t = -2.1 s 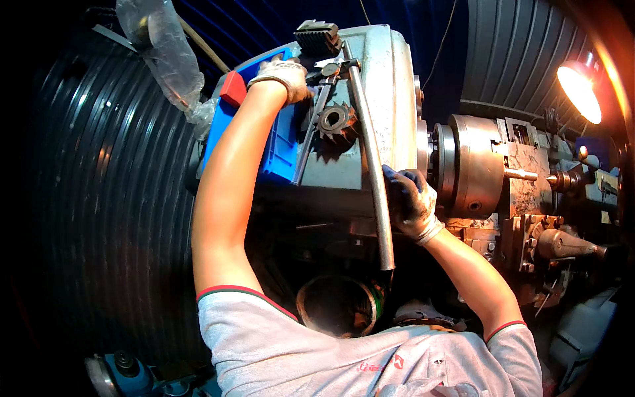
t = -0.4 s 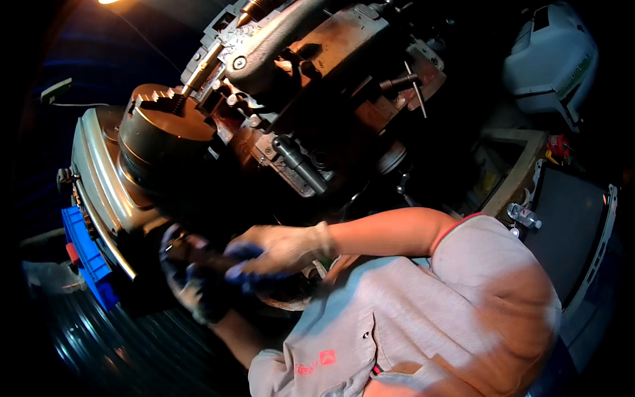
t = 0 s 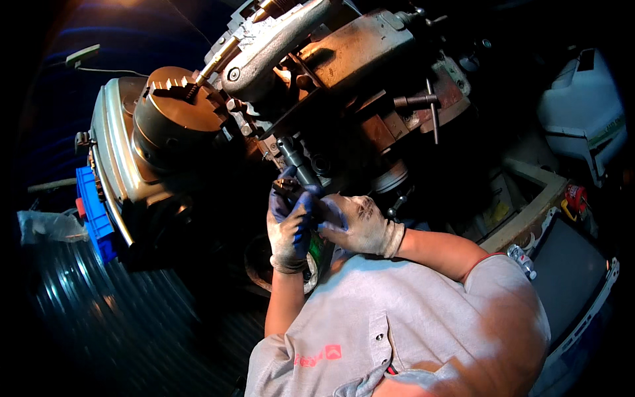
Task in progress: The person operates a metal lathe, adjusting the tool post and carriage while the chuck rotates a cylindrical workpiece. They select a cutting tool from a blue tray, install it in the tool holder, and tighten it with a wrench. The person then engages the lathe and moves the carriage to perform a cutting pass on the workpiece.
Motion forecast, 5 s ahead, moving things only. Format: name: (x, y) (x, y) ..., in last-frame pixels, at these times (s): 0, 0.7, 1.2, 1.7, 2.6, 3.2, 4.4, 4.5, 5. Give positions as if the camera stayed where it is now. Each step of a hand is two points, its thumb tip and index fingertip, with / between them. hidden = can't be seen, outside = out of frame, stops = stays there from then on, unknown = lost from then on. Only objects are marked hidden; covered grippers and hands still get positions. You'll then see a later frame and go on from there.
dark lathe cutting tool with gold insert: (301, 197) (312, 199) (297, 208) (299, 209) (304, 215) (316, 216) (321, 226) (320, 224) (295, 188)
left hand: (303, 198)/(292, 173) (312, 206)/(321, 171) (280, 221)/(315, 178) (271, 203)/(278, 171) (266, 192)/(277, 178) (270, 187)/(290, 179) (274, 200)/(293, 184) (278, 201)/(296, 186) (285, 190)/(275, 161)
right hand: (320, 230)/(322, 206) (328, 234)/(320, 199) (308, 243)/(302, 203) (314, 235)/(303, 203) (321, 243)/(313, 211) (331, 246)/(324, 213) (337, 251)/(334, 222) (337, 250)/(334, 221) (311, 218)/(303, 187)

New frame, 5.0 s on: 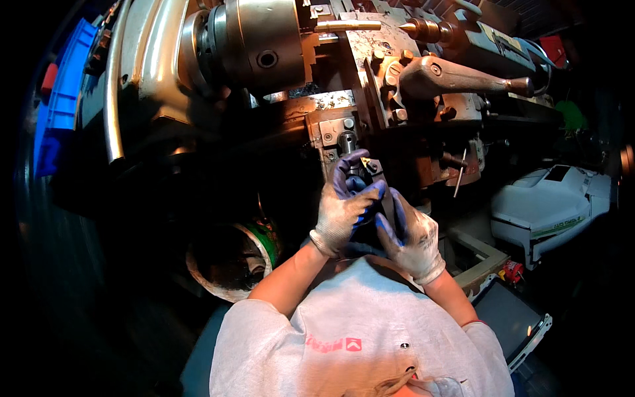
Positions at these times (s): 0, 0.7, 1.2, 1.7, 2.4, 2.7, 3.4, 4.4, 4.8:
dark lathe cutting tool with gold insert: (382, 189) (402, 188) (407, 191) (378, 37) (375, 65) hidden hidden (373, 72) (374, 71)
left hand: (377, 187)/(364, 154) (366, 135)/(368, 118) (376, 106)/(368, 91) (364, 99)/(357, 82) (381, 119)/(363, 93) (387, 123)/(370, 95) (378, 119)/(370, 90) (371, 120)/(369, 83) (371, 120)/(370, 87)
right hand: (382, 223)/(395, 191) (418, 170)/(415, 156) (426, 177)/(425, 155) (346, 5)/(353, 11) (374, 47)/(374, 47) (383, 45)/(386, 48) (370, 58)/(380, 54) (390, 61)/(391, 52) (387, 57)/(399, 51)

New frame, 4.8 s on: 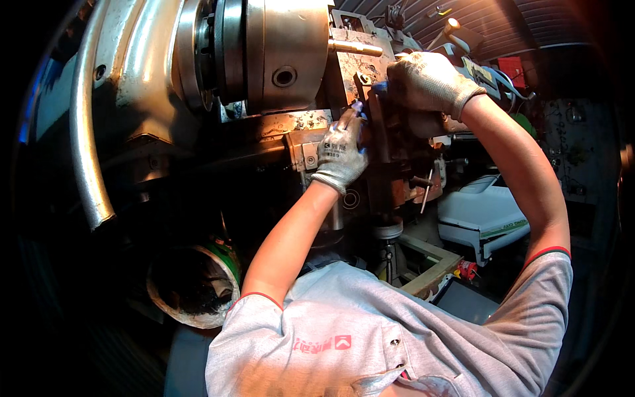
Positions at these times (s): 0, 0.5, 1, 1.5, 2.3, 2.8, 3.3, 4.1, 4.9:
dark lathe cutting tool with gold insert: (366, 96) (366, 96) (364, 96) (363, 96) (358, 97) (357, 89) (457, 114) (438, 239) (436, 215)
left hand: (357, 145)/(361, 113) (360, 144)/(360, 109) (354, 146)/(358, 113) (357, 145)/(359, 110) (351, 139)/(339, 97) (363, 137)/(352, 95) (358, 134)/(354, 87) (340, 118)/(331, 90) (295, 210)/(289, 178)
right hand: (391, 89)/(400, 84) (392, 96)/(393, 84) (393, 92)/(394, 84) (387, 90)/(389, 82) (357, 77)/(362, 75) (358, 68)/(359, 66) (497, 74)/(484, 63) (456, 230)/(452, 222) (453, 208)/(448, 201)

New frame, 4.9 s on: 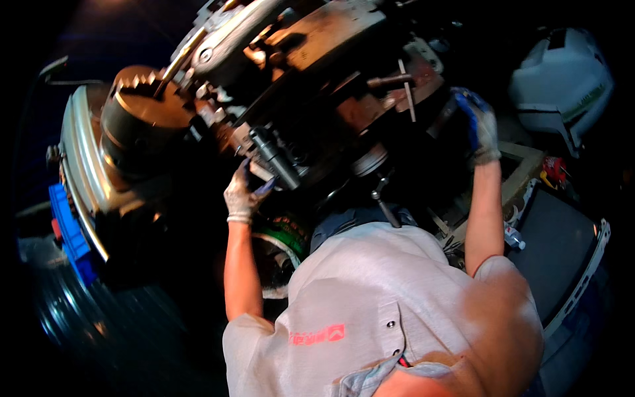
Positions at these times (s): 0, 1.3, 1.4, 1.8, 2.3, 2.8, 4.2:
dark lathe cutting tool with gold insert: (444, 116) (418, 70) (418, 69) (426, 66) hidden hidden hidden
tool post clamping lever with ball end: (236, 29) (236, 29) (236, 29) (236, 29) (263, 8) (216, 8) (247, 86)
square tool post with clamp bolts: (222, 87) (222, 87) (222, 87) (222, 87) (237, 75) (243, 65) (254, 65)
left hand: (269, 181)/(247, 160) (398, 71)/(369, 66) (396, 69)/(370, 66) (402, 95)/(386, 61) (243, 51)/(220, 29) (256, 53)/(208, 43) (291, 116)/(272, 93)
right hand: (462, 98)/(455, 89) (417, 64)/(422, 46) (416, 64)/(422, 48) (421, 57)/(429, 48) outside outside (173, 151)/(177, 149)

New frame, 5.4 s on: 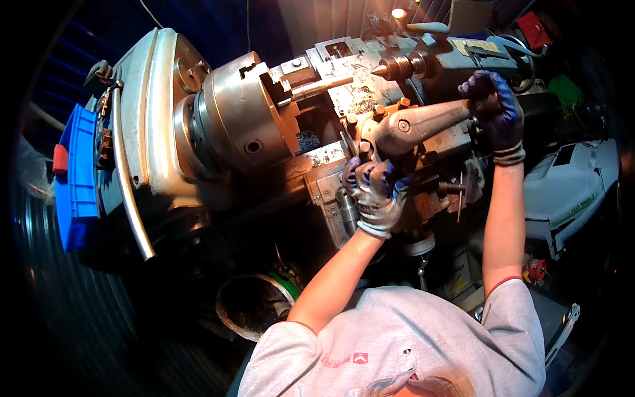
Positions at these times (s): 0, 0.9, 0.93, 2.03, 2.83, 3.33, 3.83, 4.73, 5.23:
steel T-handle socket wrench: (455, 189) (455, 189) (455, 189) (482, 209) (347, 101) (347, 112) (351, 109) (334, 89) (354, 98)
tool post clamping lever with ball end: (435, 117) (457, 126) stops
left hand: (409, 181)/(388, 165) (352, 188)/(345, 174) (354, 190)/(347, 175) (339, 241)/(330, 227) (325, 98)/(330, 83) (340, 114)/(324, 98) (330, 111)/(316, 91) (319, 93)/(299, 87) (320, 98)/(298, 84)
right hand: (498, 78)/(481, 78) (524, 147)/(516, 138) (521, 157)/(513, 149) (480, 215)/(480, 204) (369, 127)/(376, 103) (355, 132)/(379, 108) (372, 115)/(391, 113) (361, 97)/(374, 104) (384, 112)/(394, 99)

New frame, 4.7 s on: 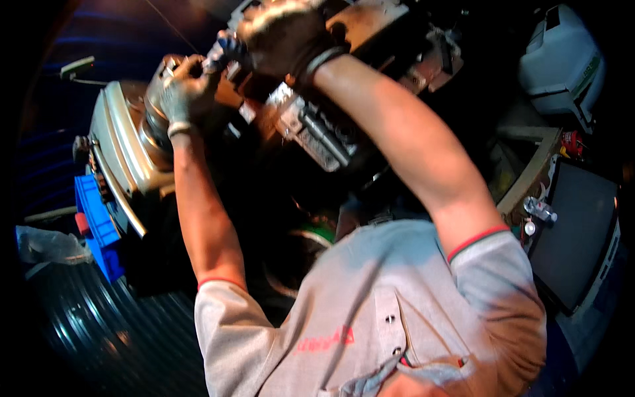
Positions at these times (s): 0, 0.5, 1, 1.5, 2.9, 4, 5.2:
steel T-handle socket wrench: (220, 52) (242, 46) (241, 44) (240, 52) (250, 20) (230, 33) (465, 90)
left hand: (217, 62)/(206, 67) (220, 64)/(205, 65) (235, 100)/(227, 106) (350, 97)/(327, 96) (241, 40)/(228, 36) (233, 65)/(224, 74) (242, 55)/(245, 62)
right hand: (227, 44)/(252, 39) (259, 39)/(267, 24) (215, 27)/(243, 27) (257, 67)/(251, 50) (257, 18)/(280, 1) (201, 24)/(217, 13) (467, 74)/(463, 73)

